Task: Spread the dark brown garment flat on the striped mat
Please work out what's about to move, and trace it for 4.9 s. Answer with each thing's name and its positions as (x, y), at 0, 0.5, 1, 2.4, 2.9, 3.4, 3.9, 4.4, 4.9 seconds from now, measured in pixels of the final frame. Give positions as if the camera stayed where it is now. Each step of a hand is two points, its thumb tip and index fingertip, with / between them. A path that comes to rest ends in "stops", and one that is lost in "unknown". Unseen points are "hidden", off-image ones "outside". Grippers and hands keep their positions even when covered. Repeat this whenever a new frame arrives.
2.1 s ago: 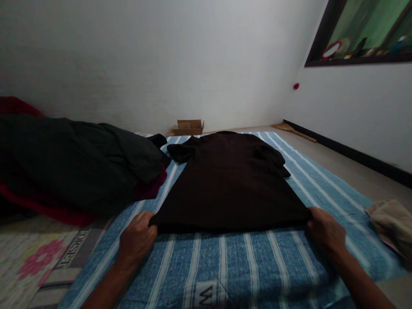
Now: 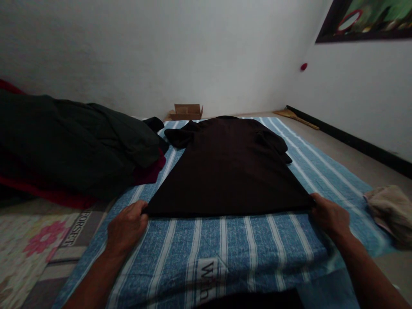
left hand: (142, 213)/(147, 208) (143, 217)/(150, 207) (226, 221)/(235, 209) (230, 207)/(233, 204) (223, 206)/(233, 207) (228, 212)/(231, 206) (226, 210)/(227, 208) (228, 213)/(229, 210) (226, 212)/(229, 214)
right hand: (314, 204)/(310, 199) (313, 205)/(310, 201) (253, 212)/(242, 209) (240, 206)/(236, 203) (241, 207)/(239, 208) (242, 210)/(240, 211) (243, 212)/(240, 215) (239, 219)/(234, 216) (236, 220)/(232, 220)

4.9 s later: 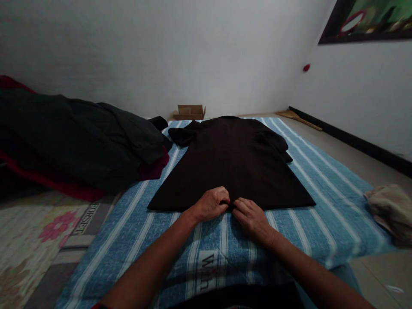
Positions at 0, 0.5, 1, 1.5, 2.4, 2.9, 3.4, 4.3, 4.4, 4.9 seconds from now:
dark brown garment: (231, 161) (230, 162) (230, 163) (231, 163) (232, 165) (228, 166) (227, 165) (225, 175) stops
left hand: (226, 206)/(229, 208) (221, 208)/(225, 210) (214, 210)/(219, 212) (202, 210)/(204, 212) (195, 212)/(201, 210) (162, 189)/(160, 190) (153, 189)/(150, 196) (152, 210)/(145, 218) (149, 209)/(143, 216) (239, 198)/(240, 188)
right hand: (236, 214)/(232, 214) (240, 210)/(234, 209) (239, 211)/(233, 210) (236, 213)/(231, 208) (234, 210)/(228, 207) (232, 209)/(228, 211) (237, 208)/(229, 208) (231, 222)/(230, 225) stops

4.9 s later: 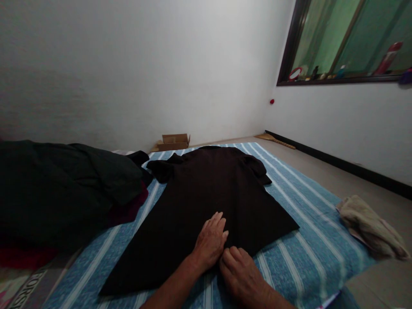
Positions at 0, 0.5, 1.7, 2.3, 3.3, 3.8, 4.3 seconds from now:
dark brown garment: (207, 206) (210, 208) (212, 206) (210, 207) (208, 198) (213, 191) (214, 189)
left hand: (226, 233)/(228, 221) (228, 236)/(228, 220) (233, 244)/(231, 224) (246, 218)/(235, 203) (241, 218)/(238, 209) (217, 172)/(210, 167) (220, 165)/(214, 163)
right hand: (222, 269)/(219, 268) (279, 208)/(282, 210) (290, 223)/(295, 231) (293, 226)/(296, 234) (224, 188)/(229, 179) stops

